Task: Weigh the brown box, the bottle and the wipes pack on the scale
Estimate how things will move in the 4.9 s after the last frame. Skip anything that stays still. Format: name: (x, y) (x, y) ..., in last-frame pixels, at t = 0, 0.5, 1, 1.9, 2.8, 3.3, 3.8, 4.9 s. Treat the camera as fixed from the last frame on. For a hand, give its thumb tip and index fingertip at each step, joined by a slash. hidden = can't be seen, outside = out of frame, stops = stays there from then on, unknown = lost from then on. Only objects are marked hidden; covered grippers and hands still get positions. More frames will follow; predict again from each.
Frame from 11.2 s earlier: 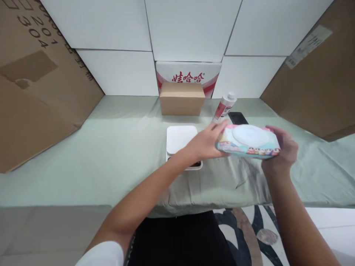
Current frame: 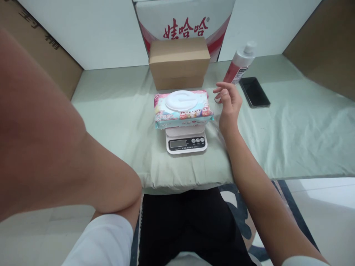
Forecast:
white bottle with pink label: (237, 69) (237, 69) (237, 69) (237, 69) (212, 71) (187, 89) (241, 63) (241, 63)
colorful wet wipes pack: (183, 108) (183, 108) (183, 108) (274, 119) stops
right hand: (224, 89)/(214, 86) (224, 89)/(215, 86) (215, 95)/(206, 89) (298, 112)/(290, 109) (195, 95)/(201, 88) (178, 109)/(182, 99) (199, 95)/(209, 66) (223, 82)/(217, 81)

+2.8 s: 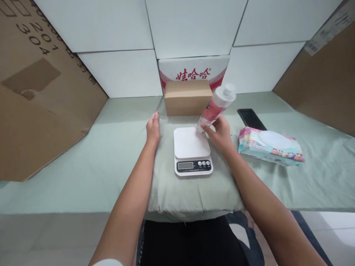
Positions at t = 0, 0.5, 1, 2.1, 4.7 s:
small brown cardboard box: (187, 98) (187, 98) (187, 98) (187, 98) (194, 95)
white bottle with pink label: (215, 108) (195, 119) (238, 105) stops
left hand: (156, 112)/(159, 112) (157, 113)/(161, 112) (156, 113)/(160, 112) (158, 112)/(161, 110) (168, 113)/(172, 103)
right hand: (201, 124)/(205, 118) (187, 135)/(190, 127) (205, 126)/(213, 105) (224, 114)/(219, 112) (209, 110)/(215, 95)

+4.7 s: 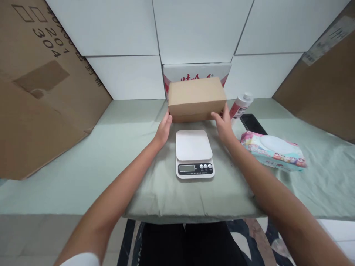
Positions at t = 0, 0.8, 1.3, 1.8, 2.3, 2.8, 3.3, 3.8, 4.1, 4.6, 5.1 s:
small brown cardboard box: (197, 99) (198, 128) (197, 128) (197, 128) (199, 119) (190, 104) stops
white bottle with pink label: (239, 108) (239, 108) (239, 108) (239, 108) (239, 108) (239, 108) (239, 108) (237, 111) (212, 119) (197, 126) (197, 126)
left hand: (172, 115)/(175, 107) (160, 160)/(161, 140) (132, 144)/(139, 128) (142, 145)/(150, 129) (152, 143)/(160, 126) unknown
right hand: (211, 114)/(217, 100) (219, 147)/(231, 126) unknown

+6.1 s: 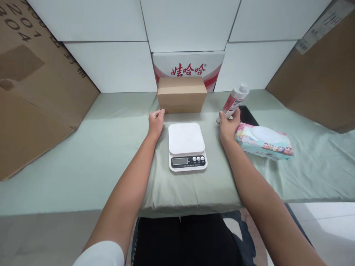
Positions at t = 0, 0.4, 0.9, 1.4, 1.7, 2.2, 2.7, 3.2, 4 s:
small brown cardboard box: (182, 95) (182, 95) (182, 94) (184, 118) (187, 120) (190, 121) (188, 120) (182, 96) (182, 93)
left hand: (164, 108)/(157, 120) (155, 105)/(152, 104) unknown
right hand: (220, 111)/(229, 105) (207, 113)/(234, 92) (199, 99)/(204, 90) (206, 142)/(229, 111) (213, 142)/(228, 120) (221, 142)/(231, 120) (221, 139)/(224, 116) (210, 102)/(211, 88) (202, 108)/(206, 95)

